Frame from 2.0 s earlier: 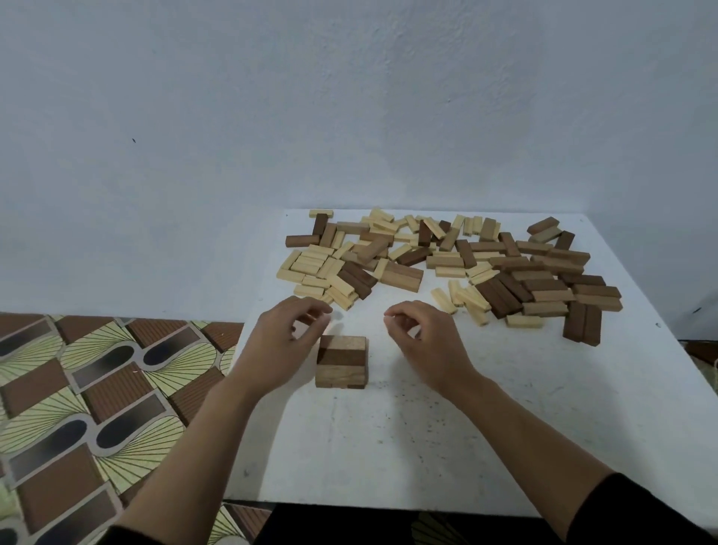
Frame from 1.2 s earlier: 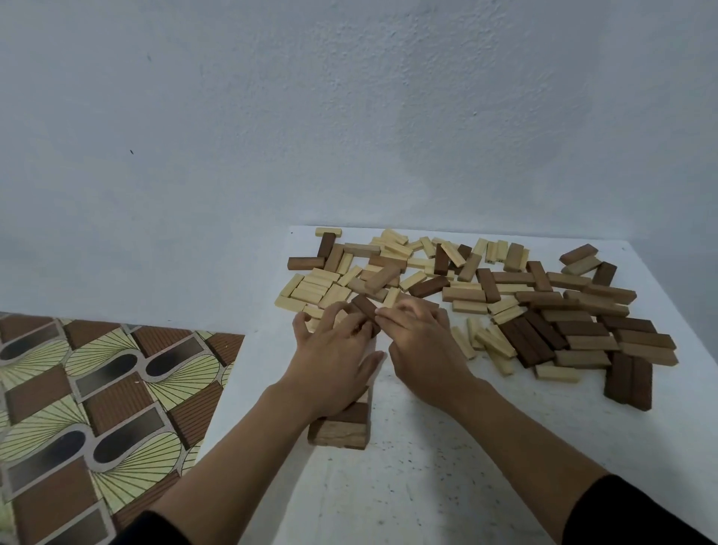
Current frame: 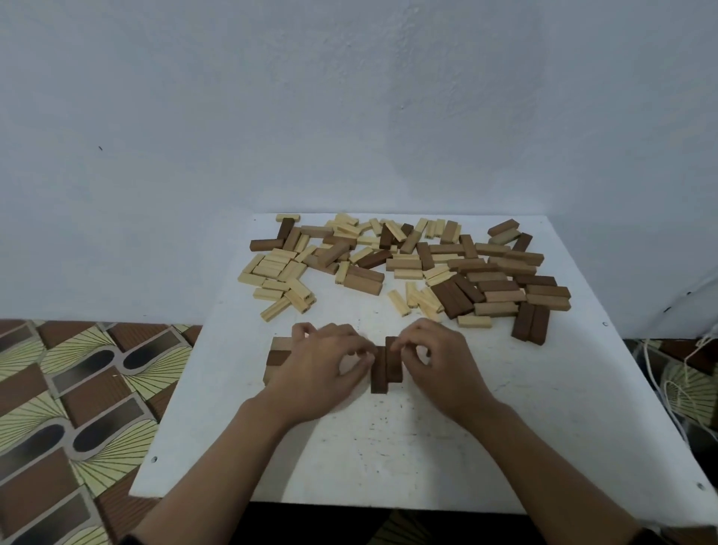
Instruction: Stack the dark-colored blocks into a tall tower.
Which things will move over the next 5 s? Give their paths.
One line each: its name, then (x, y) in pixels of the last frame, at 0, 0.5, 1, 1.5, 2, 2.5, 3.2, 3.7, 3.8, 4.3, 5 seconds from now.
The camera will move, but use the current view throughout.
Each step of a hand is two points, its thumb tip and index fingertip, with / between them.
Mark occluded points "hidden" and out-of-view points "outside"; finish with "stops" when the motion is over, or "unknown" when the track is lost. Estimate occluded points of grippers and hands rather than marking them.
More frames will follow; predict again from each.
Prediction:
dark brown wooden block: (379, 370) (378, 368) (378, 368) (378, 368) (380, 367) (385, 364) (383, 382) stops
dark brown wooden block: (394, 358) (393, 358) (393, 358) (393, 358) (393, 358) (398, 360) (399, 383) stops
medium brown wooden block: (334, 253) (334, 253) (332, 249) (384, 283) (422, 364) (413, 366) (415, 384) stops
left hand: (371, 351)/(375, 355) (296, 266)/(304, 258) (296, 272)/(305, 273) (338, 296)/(343, 294) (398, 397)/(384, 345) (394, 390)/(396, 341) (395, 404)/(404, 357) (398, 414)/(392, 351) (399, 412)/(393, 355) (401, 412)/(393, 352) (402, 416)/(398, 367)
right hand: (406, 347)/(394, 352) (357, 273)/(355, 279) (330, 259)/(320, 250) (369, 286)/(373, 276) (408, 342)/(416, 330) (405, 394)/(396, 344) (402, 412)/(398, 372) (408, 418)/(410, 348) (408, 417)/(410, 353) (406, 414)/(402, 359) (404, 416)/(403, 371)

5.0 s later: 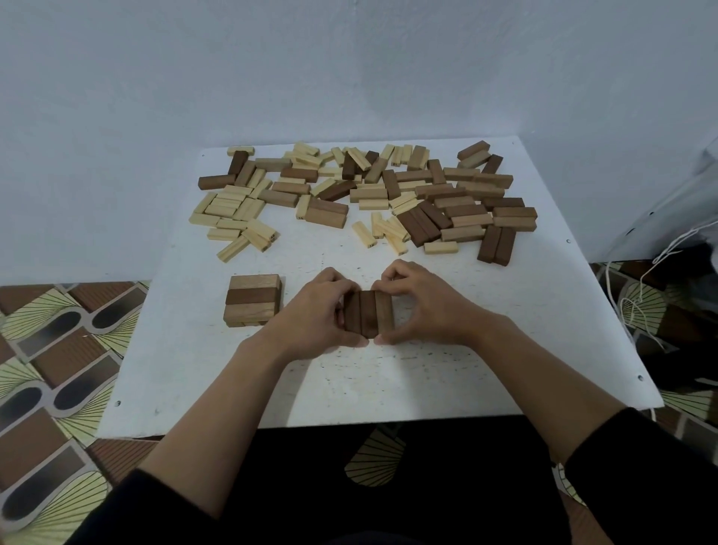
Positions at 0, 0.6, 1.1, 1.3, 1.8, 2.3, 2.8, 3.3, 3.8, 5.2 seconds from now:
dark brown wooden block: (352, 314) (325, 294) (235, 282) (232, 287) stops
dark brown wooden block: (368, 314) (344, 293) (254, 282) (249, 287) stops
medium brown wooden block: (385, 312) (361, 293) (271, 281) (265, 285) stops
grayish tan wooden block: (278, 198) (278, 198) (278, 198) (278, 198) (278, 198) (278, 198) (278, 198) (278, 198) (278, 198) (273, 183)
warm brown wooden block: (291, 188) (291, 188) (291, 188) (291, 188) (291, 188) (291, 188) (291, 188) (291, 188) (291, 188) (302, 175)
left hand: (369, 342)/(363, 296) (345, 326)/(340, 277) (246, 312)/(250, 260) (242, 312)/(245, 262) (244, 317)/(248, 270) (244, 322)/(244, 258) (195, 288)/(221, 271) (203, 295)/(223, 275) (198, 248)/(212, 246) (275, 185)/(273, 175)
right hand: (370, 341)/(369, 300) (344, 325)/(345, 275) (249, 307)/(258, 260) (242, 310)/(253, 267) (242, 316)/(256, 275) (237, 303)/(261, 246) (277, 295)/(280, 266) (273, 297)/(280, 266) (296, 249)/(292, 244) (309, 179)/(309, 169)

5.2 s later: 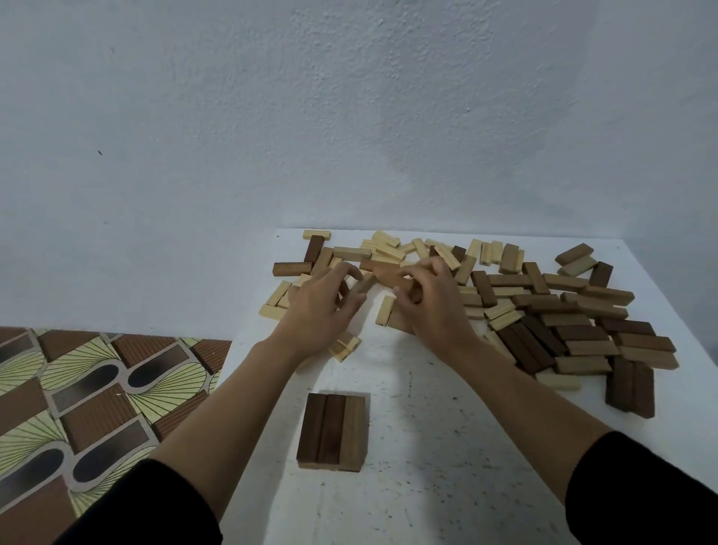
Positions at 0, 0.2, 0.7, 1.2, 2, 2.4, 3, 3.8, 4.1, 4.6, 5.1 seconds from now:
grayish tan wooden block: (361, 287) (368, 297) (402, 356) (438, 417) (438, 417) (435, 407) (438, 409) (441, 433) (449, 470) (450, 480) (452, 482)
warm brown wooden block: (392, 279) (417, 302) (477, 403) (467, 422) (467, 422) (467, 422) (464, 421) (466, 442) (475, 480) stops
light brown wooden block: (401, 324) (401, 324) (401, 324) (401, 324) (408, 329) (469, 366) (481, 417) (485, 442) (493, 476) stops
left hand: (364, 291)/(362, 279) (375, 299)/(376, 279) (448, 396)/(435, 378) (435, 384)/(431, 379) (421, 399)/(421, 395) (451, 441)/(452, 421) (462, 472)/(471, 428) (471, 481)/(454, 418) (490, 529)/(456, 462) outside/(458, 450) outside/(457, 447)
right hand: (399, 284)/(398, 271) (423, 308)/(426, 297) (472, 416)/(479, 399) (465, 362)/(461, 362) (422, 340)/(423, 335) (484, 382)/(480, 368) (485, 437)/(484, 425) (476, 484)/(469, 435) (492, 525)/(468, 460) (493, 529)/(471, 420) (507, 472)/(499, 430)

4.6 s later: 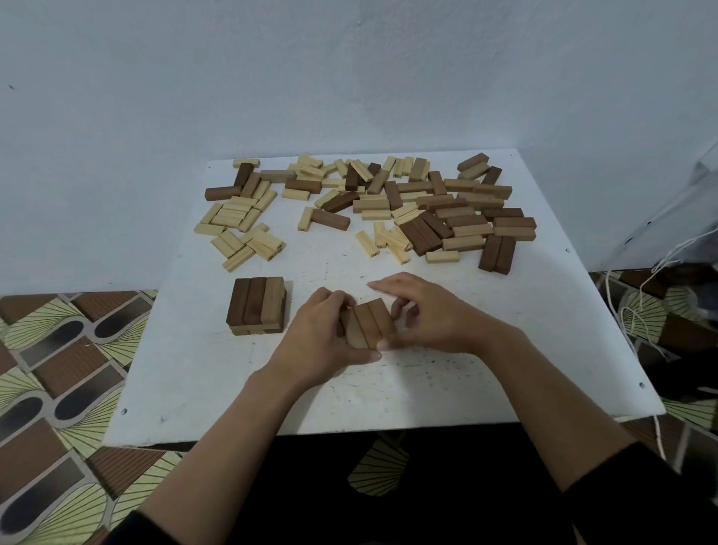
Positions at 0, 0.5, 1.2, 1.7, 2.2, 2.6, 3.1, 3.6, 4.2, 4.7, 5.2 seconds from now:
grayish tan wooden block: (353, 329) (355, 330) (353, 329) (357, 346) (361, 346) stops
light brown wooden block: (383, 319) (383, 320) (377, 309) (361, 315) (362, 314) (361, 314) (360, 314) (360, 313) (362, 314) stops
left hand: (382, 359)/(357, 305) (384, 358)/(357, 303) (317, 322)/(334, 299) (324, 332)/(329, 305) (343, 358)/(323, 327) (347, 356)/(328, 327) (349, 355)/(330, 321) (346, 352)/(331, 324) (351, 336)/(341, 298) (365, 358)/(348, 307) (366, 355)/(348, 308)
right hand: (373, 344)/(366, 282) (387, 309)/(388, 288) (340, 334)/(387, 277) (356, 356)/(354, 290) (386, 336)/(397, 290) (382, 343)/(387, 299) (383, 351)/(387, 304) (383, 347)/(387, 304) (376, 346)/(385, 277) (373, 357)/(371, 290) (375, 356)/(372, 302)

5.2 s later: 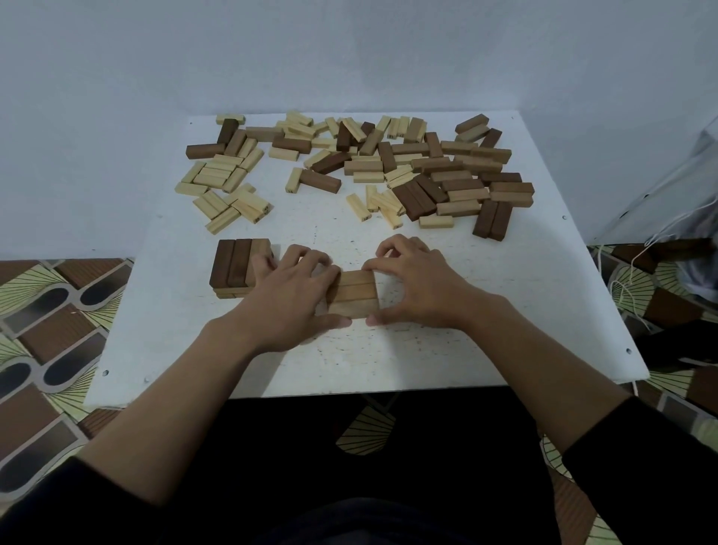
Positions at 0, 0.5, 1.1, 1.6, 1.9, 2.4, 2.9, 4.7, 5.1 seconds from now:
grayish tan wooden block: (353, 308) (338, 296) (240, 261) (235, 268) stops
warm brown wooden block: (352, 292) (338, 280) (241, 243) (235, 252) stops
light brown wooden block: (355, 278) (340, 263) (242, 227) (235, 236) stops
left hand: (354, 318)/(337, 272) (338, 304)/(323, 260) (227, 267)/(244, 221) (224, 280)/(236, 234) (221, 278)/(238, 235) (220, 282)/(238, 232) (186, 229)/(207, 219) unknown
right hand: (363, 320)/(361, 266) (349, 310)/(349, 260) (250, 272)/(262, 221) (245, 278)/(253, 228) (244, 281)/(255, 230) (243, 283)/(256, 230) (264, 249)/(282, 223) (234, 280)/(268, 234) (233, 279)/(269, 234)

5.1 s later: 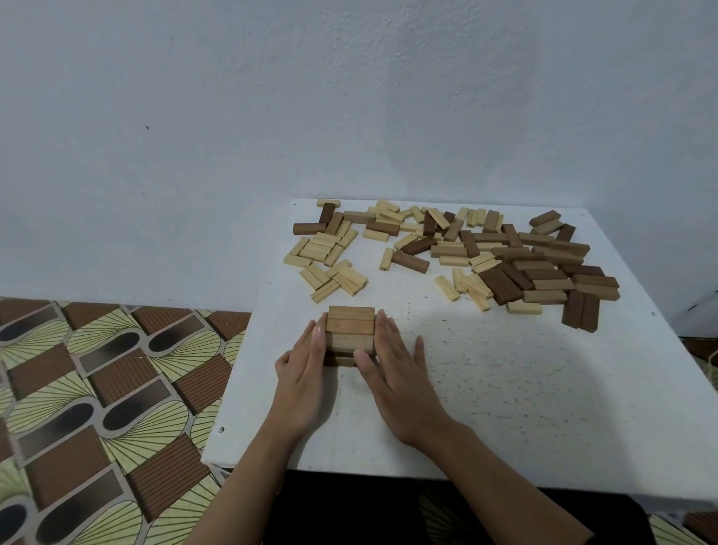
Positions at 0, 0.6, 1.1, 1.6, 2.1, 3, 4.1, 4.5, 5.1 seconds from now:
reddish brown wooden block: (309, 228) (309, 228) (309, 228) (309, 228) (311, 231) (359, 242) (439, 366) stops
reddish brown wooden block: (383, 227) (383, 227) (383, 227) (383, 227) (381, 229) (415, 251) (468, 361) stops
right hand: (363, 353)/(378, 310) (373, 342)/(380, 310) (417, 287)/(411, 286) (393, 234)/(385, 228) (388, 229)/(380, 220) (414, 255)/(404, 231) (466, 348)/(460, 329) (462, 305)/(455, 308) (440, 247)/(429, 247)

